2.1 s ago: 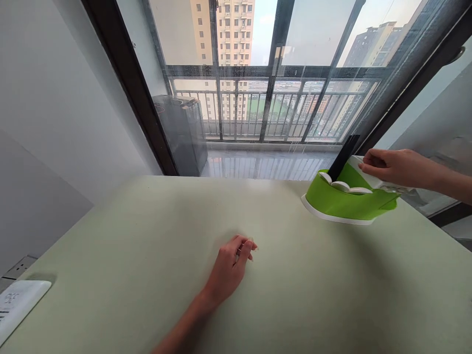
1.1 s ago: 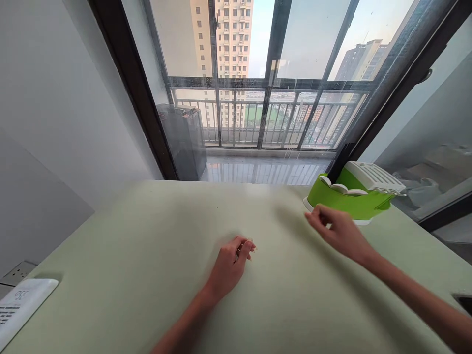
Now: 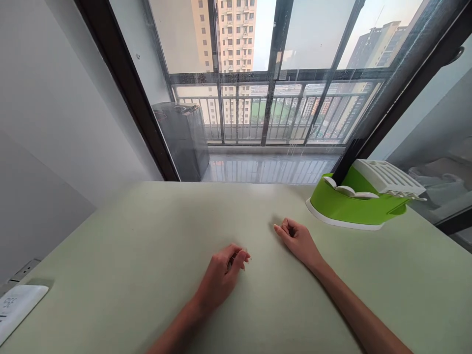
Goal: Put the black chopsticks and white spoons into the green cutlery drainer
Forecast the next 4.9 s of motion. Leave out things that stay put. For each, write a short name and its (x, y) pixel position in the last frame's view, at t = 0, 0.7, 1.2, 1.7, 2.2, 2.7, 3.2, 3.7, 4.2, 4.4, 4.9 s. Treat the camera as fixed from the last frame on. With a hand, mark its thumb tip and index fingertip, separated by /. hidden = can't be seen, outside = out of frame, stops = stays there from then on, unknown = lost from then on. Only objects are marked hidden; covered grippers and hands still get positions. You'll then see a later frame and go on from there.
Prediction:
right hand: (275, 225)/(290, 236) (273, 229)/(288, 238) (273, 225)/(288, 235) (275, 223)/(291, 232) (285, 218)/(297, 228) (289, 219)/(302, 230) (286, 220)/(300, 230) (291, 218)/(304, 227) (317, 211)/(325, 224) (314, 211)/(322, 225) (310, 212)/(318, 225)

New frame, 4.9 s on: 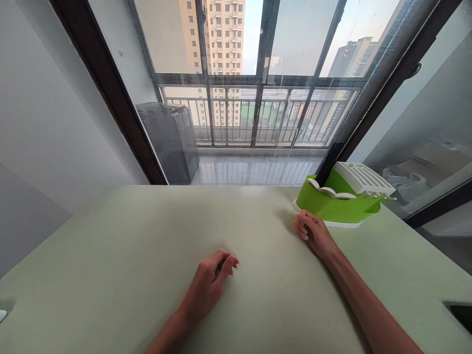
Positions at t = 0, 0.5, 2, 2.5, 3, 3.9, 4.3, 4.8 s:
green cutlery drainer: (340, 197) (340, 197) (340, 197) (340, 197) (324, 199) (299, 201) (299, 201) (290, 204)

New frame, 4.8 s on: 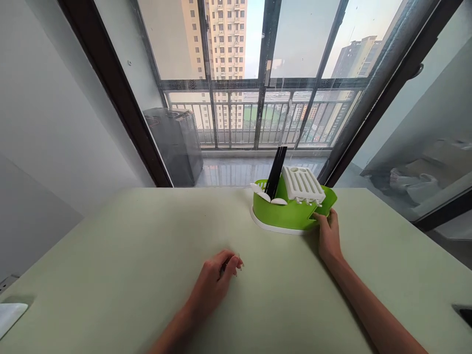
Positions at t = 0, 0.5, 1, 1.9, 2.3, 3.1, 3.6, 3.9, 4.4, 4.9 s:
green cutlery drainer: (293, 205) (281, 210) (272, 216) (265, 222) (265, 224) stops
bunch of black chopsticks: (276, 173) (276, 173) (276, 173) (247, 189) (199, 162) (110, 304) (105, 315) (106, 312) (111, 313) outside
left hand: (238, 256)/(242, 271) (235, 251)/(240, 267) (216, 172)/(216, 181) (249, 164)/(245, 172) (175, 123)/(180, 131) (151, 244)/(147, 248) (160, 256)/(146, 258) (155, 259)/(143, 257) (156, 258)/(138, 256) (207, 200)/(207, 195)
right hand: (316, 212)/(320, 204) (304, 218)/(308, 209) (293, 220)/(291, 216) (288, 218)/(278, 214) (290, 219)/(280, 212) (295, 224)/(286, 218) (295, 222)/(286, 215) (294, 223)/(286, 214) (293, 221)/(286, 214) (300, 219)/(288, 212)

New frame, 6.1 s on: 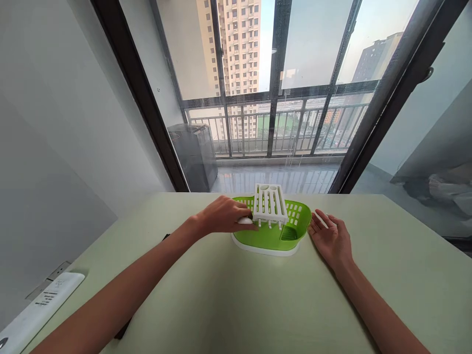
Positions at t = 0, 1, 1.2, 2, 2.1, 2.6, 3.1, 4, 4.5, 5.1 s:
green cutlery drainer: (269, 222) (269, 222) (269, 222) (269, 222) (269, 222) (269, 222) (269, 222) (269, 222) (269, 222) (211, 207)
bunch of white spoons: (243, 220) (195, 184) (189, 223) (173, 276) (173, 278) (173, 283) (172, 286) (171, 278) stops
left hand: (258, 229)/(251, 222) (191, 159)/(189, 180) (195, 194)/(182, 213) (196, 247)/(174, 250) (196, 248)/(174, 250) (199, 251)/(180, 253) (201, 252)/(191, 249) (198, 210)/(194, 212) (309, 239)/(297, 205) (212, 201)/(214, 191)
right hand: (327, 216)/(320, 211) (328, 218)/(320, 212) (328, 218)/(321, 212) (330, 220)/(323, 213) (330, 220)/(323, 213) (333, 221)/(325, 213) (334, 222)/(328, 214) (333, 222)/(325, 213) (321, 218)/(322, 213) (320, 223)/(320, 214)

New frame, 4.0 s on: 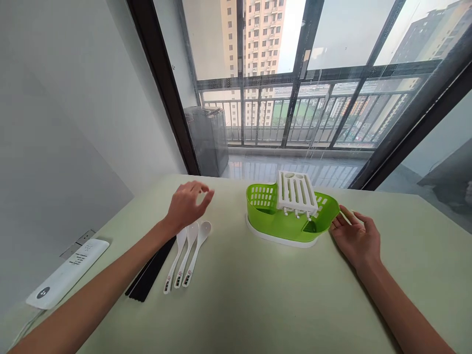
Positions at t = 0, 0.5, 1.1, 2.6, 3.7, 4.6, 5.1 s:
green cutlery drainer: (290, 210) (290, 210) (226, 190) (198, 186) stops
left hand: (212, 191)/(207, 194) (335, 230)/(324, 194) (227, 184)/(230, 174) (267, 261)/(274, 263) stops
right hand: (353, 216)/(344, 207) (340, 212)/(341, 206) (338, 216)/(339, 207) (333, 218)/(342, 218) stops

